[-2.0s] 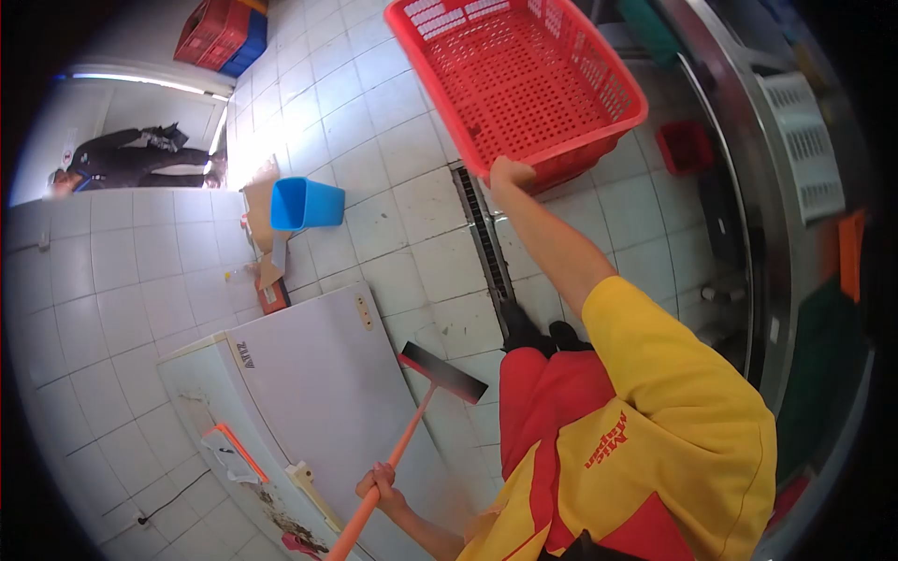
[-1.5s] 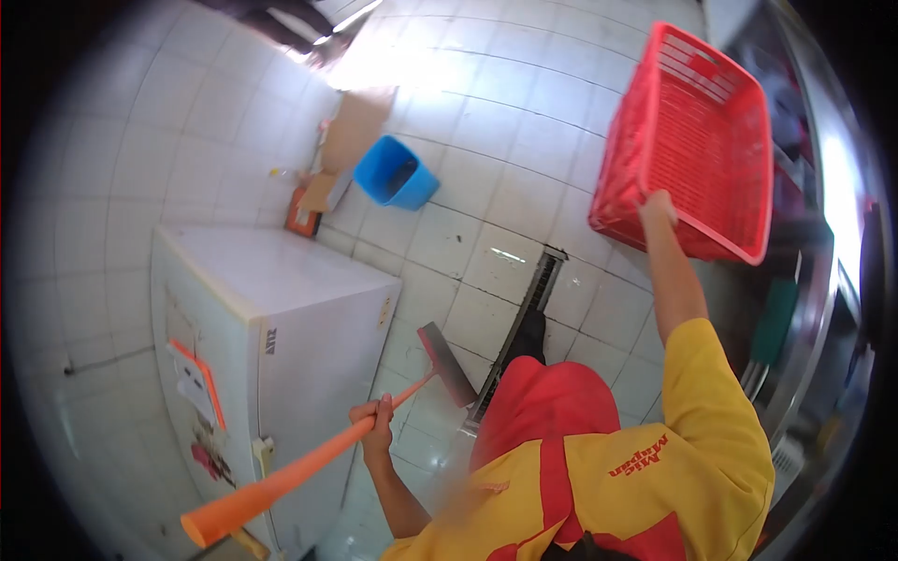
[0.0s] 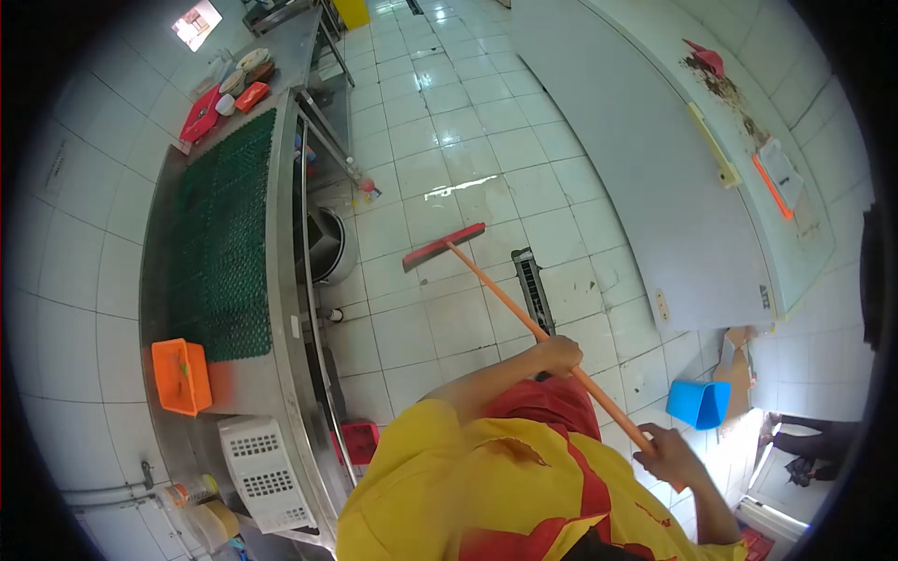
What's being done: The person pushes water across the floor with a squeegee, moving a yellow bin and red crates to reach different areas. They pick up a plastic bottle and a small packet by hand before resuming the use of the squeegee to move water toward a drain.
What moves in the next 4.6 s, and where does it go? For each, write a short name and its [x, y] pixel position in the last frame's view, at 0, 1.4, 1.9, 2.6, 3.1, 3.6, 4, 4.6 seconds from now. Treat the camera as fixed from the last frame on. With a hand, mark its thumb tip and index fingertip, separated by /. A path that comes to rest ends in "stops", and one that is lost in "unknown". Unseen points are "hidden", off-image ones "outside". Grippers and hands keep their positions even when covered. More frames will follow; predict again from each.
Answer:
red squeegee with orange handle: [516, 309] [505, 175] [507, 171] [515, 178] [520, 184] [512, 180] [513, 178] [508, 167]
clear bottle with white cap and red base: [368, 185] [355, 140] [311, 166] [302, 174] [302, 183] stops
clear bottle with yellow cap: [366, 198] [366, 198] [366, 198] [366, 198] [366, 198] [327, 188] [320, 162] [323, 175]
left hand: [566, 367]/[565, 364] [358, 157]/[351, 159] [301, 175]/[298, 184] [290, 172]/[284, 176] [352, 217]/[353, 225] [336, 199]/[330, 206] [311, 176]/[305, 173] [326, 184]/[319, 184]
right hand: [640, 455]/[645, 426] [484, 223]/[486, 224] [483, 224]/[482, 223] [482, 235]/[480, 235] [473, 240]/[471, 246] [472, 236]/[472, 246] [486, 232]/[486, 235] [490, 210]/[488, 211]

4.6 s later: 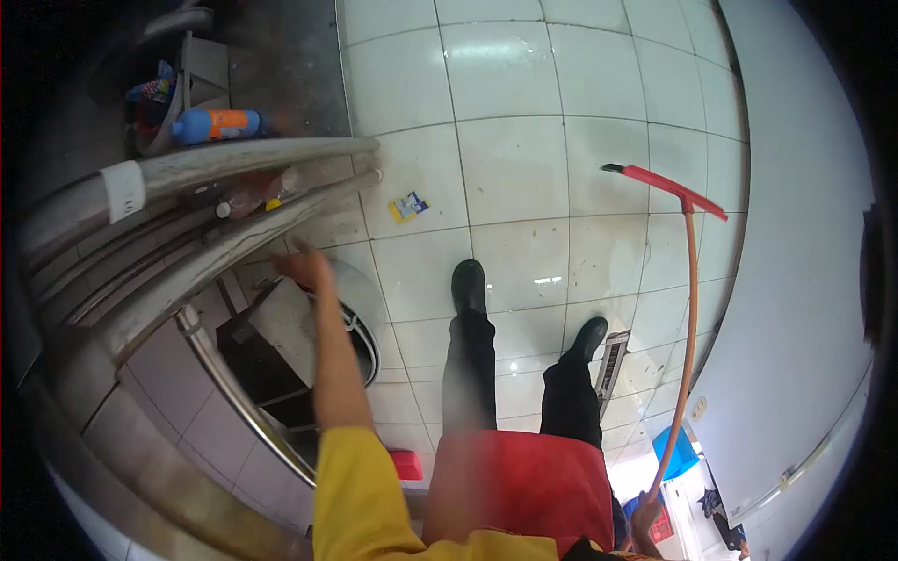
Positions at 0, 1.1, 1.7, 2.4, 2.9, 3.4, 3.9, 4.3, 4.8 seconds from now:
red squeegee with orange handle: [692, 316] [626, 407] [543, 415] [535, 461] [523, 439] [521, 429] [531, 381] [547, 418] [508, 419]
large metal pot with dark trays: [312, 330] [312, 330] [312, 330] [312, 330] [345, 425] [337, 447] [344, 451] [293, 328] [293, 328]
left hand: [306, 238]/[287, 237] [653, 460]/[647, 457] [585, 439]/[582, 441] [601, 482]/[601, 480] [584, 448]/[581, 447] [585, 422]/[581, 422] [579, 358]/[580, 351] [616, 452]/[610, 449] [551, 457]/[548, 454]
right hand: [645, 485]/[642, 499] [673, 528]/[674, 519] [629, 511]/[628, 499] [657, 526]/[661, 516] [650, 494]/[654, 483] [668, 469]/[675, 455] [703, 412]/[709, 394] [672, 499]/[676, 495] [606, 524]/[609, 517]

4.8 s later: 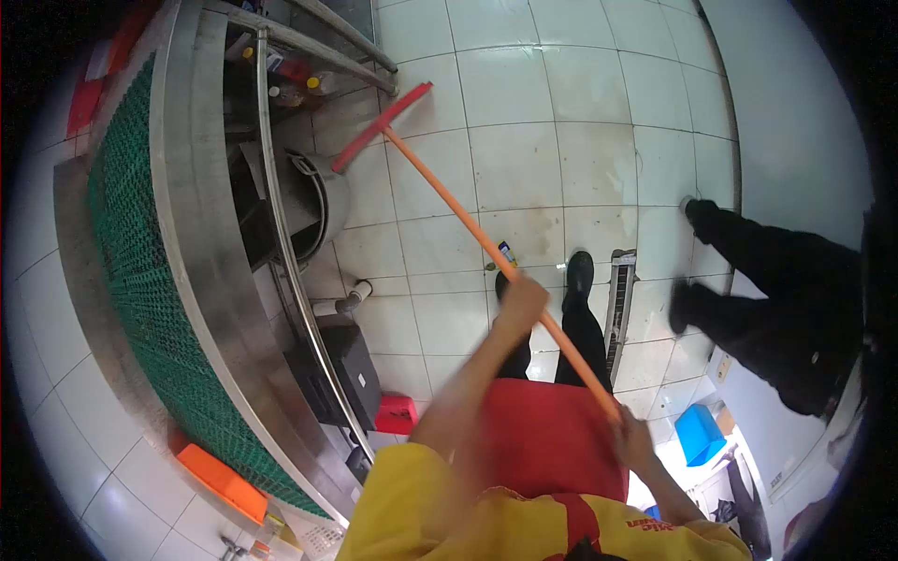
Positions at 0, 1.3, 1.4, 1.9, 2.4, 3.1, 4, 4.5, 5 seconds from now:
red squeegee with orange handle: [477, 231] [488, 382] [450, 373] [537, 401] [565, 300] [592, 363] [625, 415] [688, 260] [636, 410]
left hand: [535, 308]/[532, 306] [519, 398]/[517, 397] [480, 382]/[478, 381] [585, 455]/[581, 453] [583, 347]/[583, 341] [582, 408]/[585, 405] [606, 495]/[605, 494] [662, 286]/[664, 280] [612, 448]/[613, 446]
right hand: [616, 418]/[619, 412] [586, 475]/[588, 467] [546, 460]/[548, 452] [615, 529]/[619, 523] [596, 437]/[604, 428] [590, 468]/[592, 457] [600, 539]/[598, 544] [668, 363]/[667, 351] [605, 510]/[607, 502]

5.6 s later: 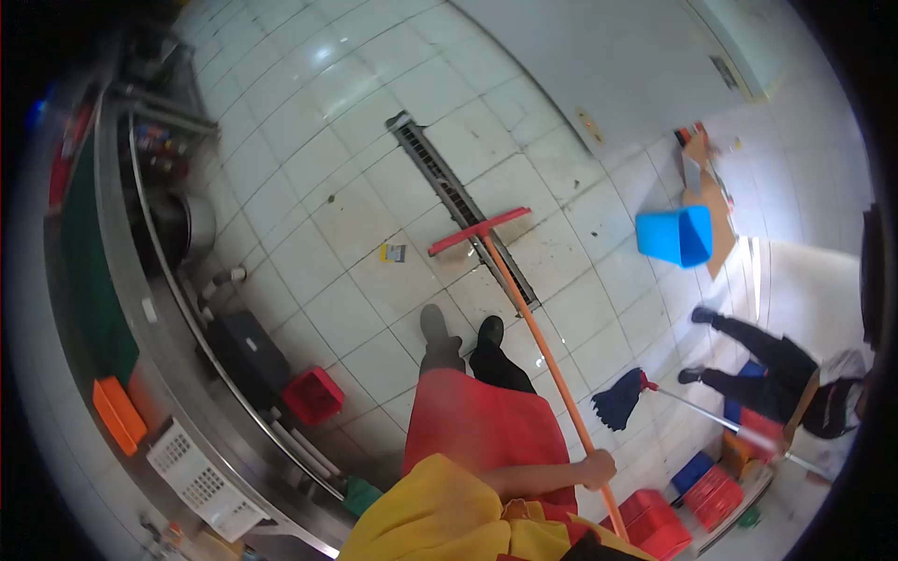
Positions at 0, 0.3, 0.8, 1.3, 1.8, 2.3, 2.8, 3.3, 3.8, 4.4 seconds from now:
red squeegee with orange handle: [537, 338] [432, 254] [315, 257] [543, 313] [545, 324] [322, 316] [506, 321] [576, 296] [365, 358] [466, 347]
small yellow and blue packet: [393, 254] [393, 254] [393, 254] [403, 259] [523, 308] stops
left hand: [590, 471]/[593, 469] [516, 331]/[513, 333] [364, 272]/[360, 266] [630, 358]/[627, 354] [680, 401]/[682, 395] [373, 324]/[370, 318] [615, 347]/[614, 345] [709, 355]/[710, 348] [410, 360]/[409, 360] [546, 341]/[542, 340]
right hand: [632, 547]/[633, 545] [582, 421]/[587, 428] [437, 319]/[450, 323] [710, 400]/[714, 405] [730, 445]/[734, 450] [450, 362]/[473, 366] [705, 366]/[711, 365] [755, 378]/[760, 378] [481, 412]/[495, 412] [637, 356]/[649, 354]

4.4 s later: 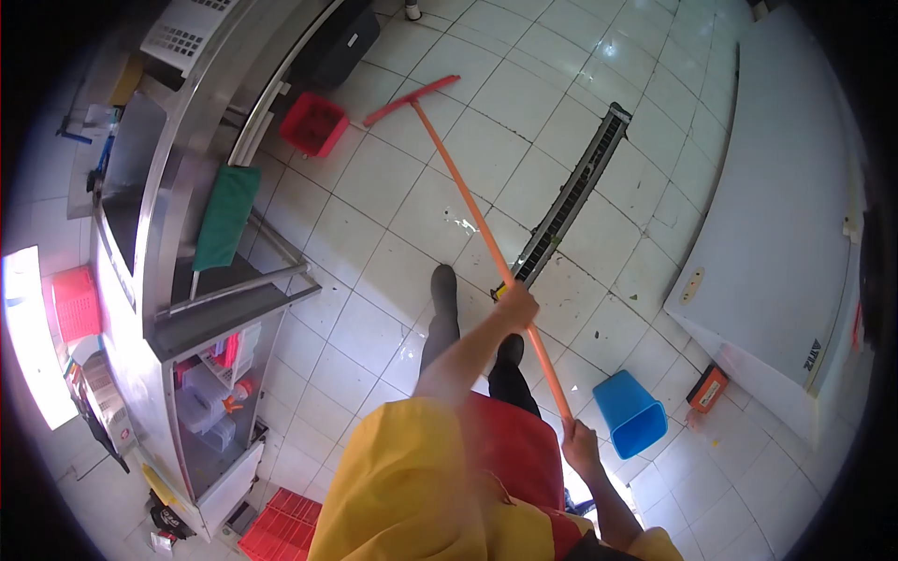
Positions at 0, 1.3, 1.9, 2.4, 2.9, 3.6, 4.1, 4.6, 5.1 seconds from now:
red squeegee with orange handle: [484, 229] [421, 254] [401, 242] [418, 291] [424, 334] [341, 256] [408, 219] [438, 353] [409, 379]
small red square bin: [314, 125] [284, 143] [274, 137] [301, 122] stops
left hand: [520, 317]/[519, 312] [460, 331]/[461, 327] [440, 307]/[441, 305] [471, 384]/[472, 381] [485, 444]/[485, 443] [404, 257]/[400, 259] [499, 229]/[498, 235] [519, 463]/[520, 461] [449, 418]/[450, 412]
right hand: [567, 417]/[570, 430] [513, 425]/[521, 442] [490, 397]/[503, 414] [523, 472]/[533, 479] [561, 536]/[572, 543] [484, 279]/[509, 280] [654, 296]/[682, 297] [589, 556]/outside [518, 512]/[528, 516]

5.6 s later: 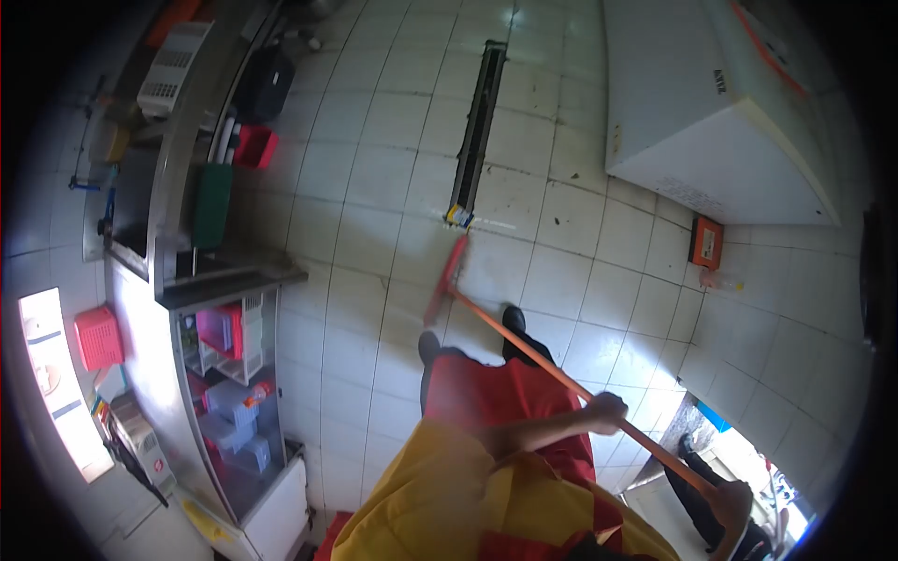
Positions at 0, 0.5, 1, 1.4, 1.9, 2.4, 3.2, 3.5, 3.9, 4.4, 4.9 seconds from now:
red squeegee with orange handle: [544, 363] [369, 224] [477, 320] [597, 461] [548, 350] [574, 310] [626, 330] [590, 126] [589, 70] [577, 225] [535, 391]
small yellow and blue packet: [459, 216] [459, 216] [459, 216] [554, 318] [588, 364] [588, 364] [588, 364] [588, 364] hidden hidden hidden
left hand: [614, 419]/[610, 419] [398, 241]/[396, 243] [505, 357]/[505, 355] [607, 505]/[606, 502] [553, 382]/[554, 378] [578, 347]/[578, 343] [620, 376]/[621, 372] [583, 168]/[583, 167] [583, 123]/[585, 116] [552, 340]/[554, 336] [515, 466]/[515, 456]
right hand: [698, 478]/[714, 487] [462, 345]/[468, 346] [580, 471]/[583, 466] outside [608, 495]/[609, 488] [636, 454]/[634, 449] [667, 489]/[660, 493] [636, 273]/[631, 279] [598, 138]/[591, 143] [559, 400]/[551, 400] outside

